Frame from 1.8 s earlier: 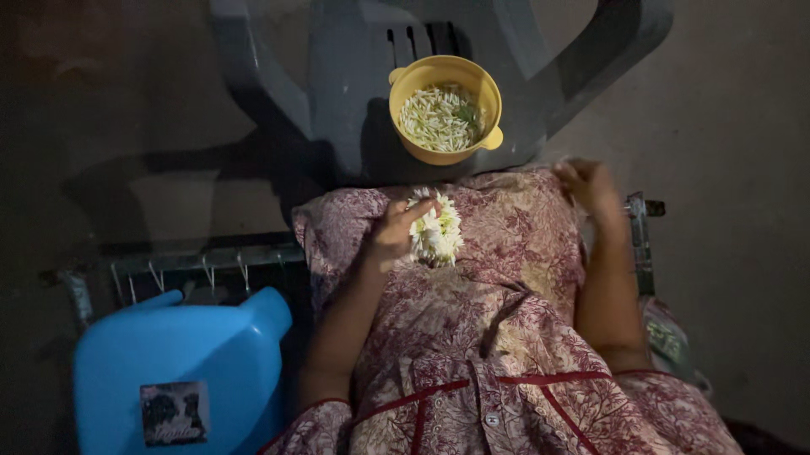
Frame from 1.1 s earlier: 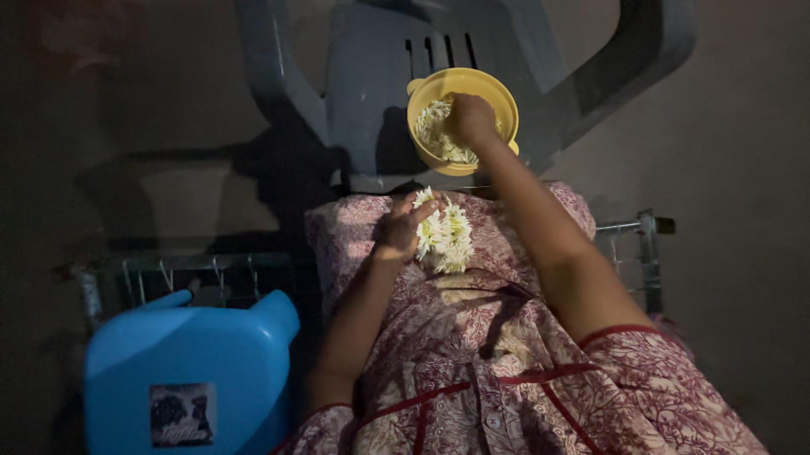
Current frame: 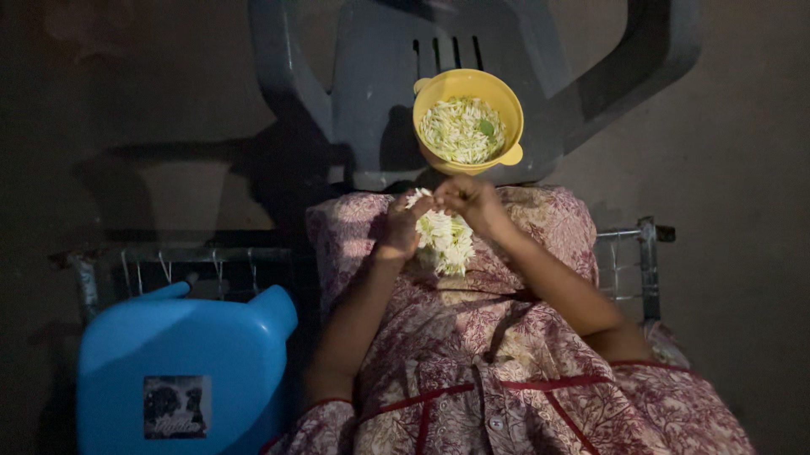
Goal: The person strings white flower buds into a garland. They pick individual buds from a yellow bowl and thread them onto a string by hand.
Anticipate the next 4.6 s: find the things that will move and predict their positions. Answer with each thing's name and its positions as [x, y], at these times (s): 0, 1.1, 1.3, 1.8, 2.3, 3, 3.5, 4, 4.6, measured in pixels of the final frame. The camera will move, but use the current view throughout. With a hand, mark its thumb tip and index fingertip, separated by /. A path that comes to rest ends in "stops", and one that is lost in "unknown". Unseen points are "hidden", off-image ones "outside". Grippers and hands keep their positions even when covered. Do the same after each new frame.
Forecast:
left hand: [428, 200]/[432, 192] [423, 205]/[430, 193] [426, 195]/[427, 190] [419, 222]/[431, 195] [401, 224]/[419, 199] [430, 196]/[429, 192] stops
right hand: [441, 196]/[437, 197] [508, 102]/[482, 105] [499, 112]/[493, 112] [437, 196]/[434, 195] [467, 105]/[471, 104] [490, 107]/[489, 104] [446, 198]/[445, 195] [454, 176]/[450, 184] [453, 107]/[455, 102]

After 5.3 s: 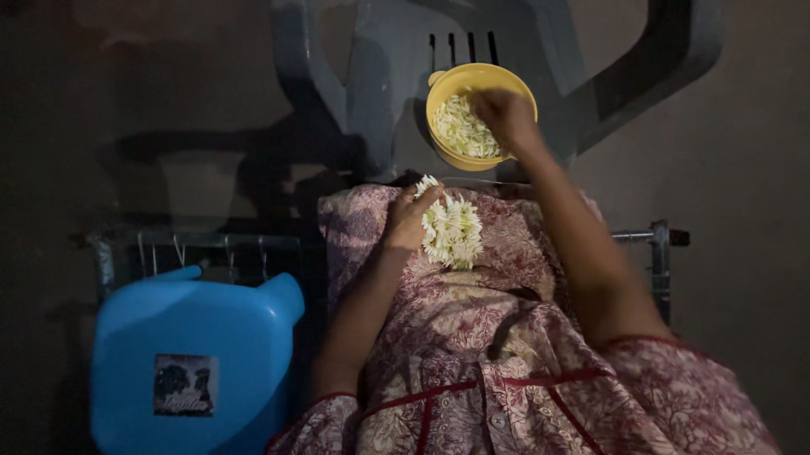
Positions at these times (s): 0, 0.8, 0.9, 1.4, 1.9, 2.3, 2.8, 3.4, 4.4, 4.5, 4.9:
left hand: [439, 189]/[439, 184] [443, 194]/[443, 187] [445, 195]/[445, 188] [450, 197]/[442, 185] [457, 222]/[463, 215] [458, 210]/[460, 194] [457, 218]/[455, 205] [446, 194]/[449, 187] [450, 200]/[455, 195] [449, 209]/[461, 196] [458, 201]/[462, 188]
right hand: [479, 106]/[480, 114] [455, 193]/[452, 189] [459, 190]/[450, 186] [492, 180]/[487, 187] [491, 177]/[478, 186] [523, 193]/[524, 195] [486, 200]/[480, 199] [482, 193]/[462, 186] [593, 115]/[589, 109] [516, 100]/[516, 96] [482, 103]/[479, 89]

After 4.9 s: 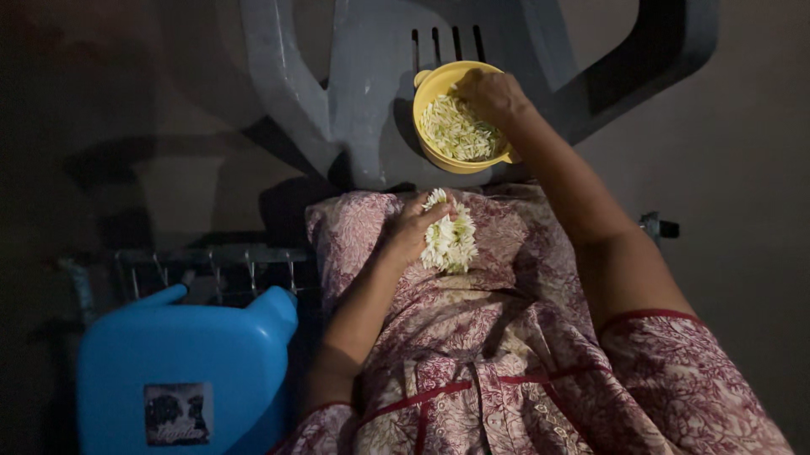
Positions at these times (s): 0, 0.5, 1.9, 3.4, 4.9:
left hand: [449, 203]/[452, 190] [444, 202]/[445, 190] [440, 195]/[437, 190] [442, 196]/[441, 193] [434, 196]/[437, 195]
right hand: [469, 102]/[465, 88] [484, 100]/[481, 89] [451, 194]/[447, 199] [447, 200]/[441, 195] [453, 193]/[456, 189]

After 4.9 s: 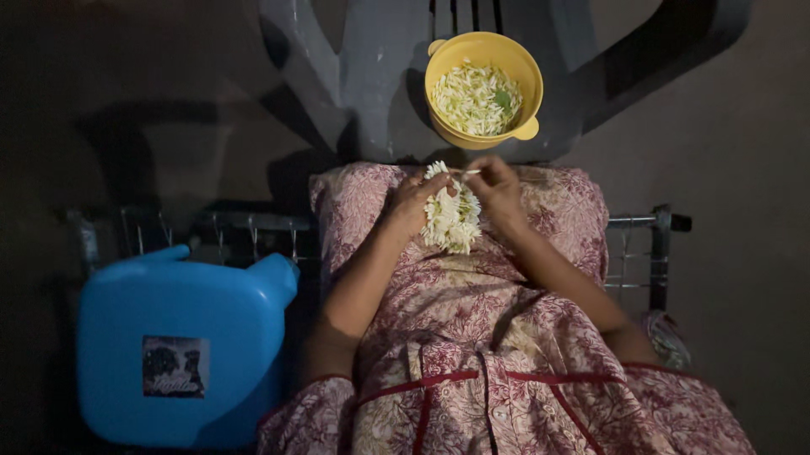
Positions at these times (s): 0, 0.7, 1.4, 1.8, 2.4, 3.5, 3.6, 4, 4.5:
left hand: [444, 177]/[447, 177] [446, 185]/[448, 177] [450, 189]/[442, 177] [453, 197]/[458, 186] [462, 192]/[461, 171] [441, 170]/[443, 159] [448, 180]/[455, 173] [450, 191]/[450, 181] [451, 181]/[457, 174]
right hand: [464, 175]/[467, 171] [469, 181]/[457, 181] [499, 170]/[494, 171] [480, 181]/[471, 185] [508, 192]/[508, 192] [470, 180]/[457, 169] [491, 163]/[473, 168] [591, 144]/[586, 149] [516, 89]/[514, 83]

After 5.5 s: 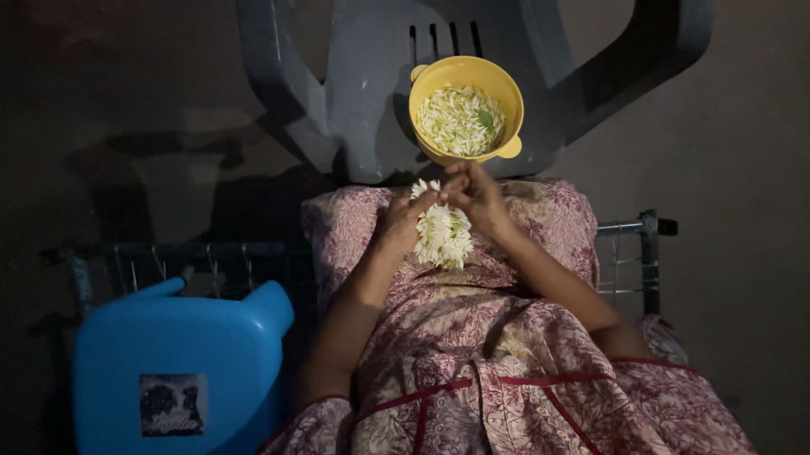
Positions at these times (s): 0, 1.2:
right hand: [445, 190]/[445, 175] [478, 101]/[476, 101]

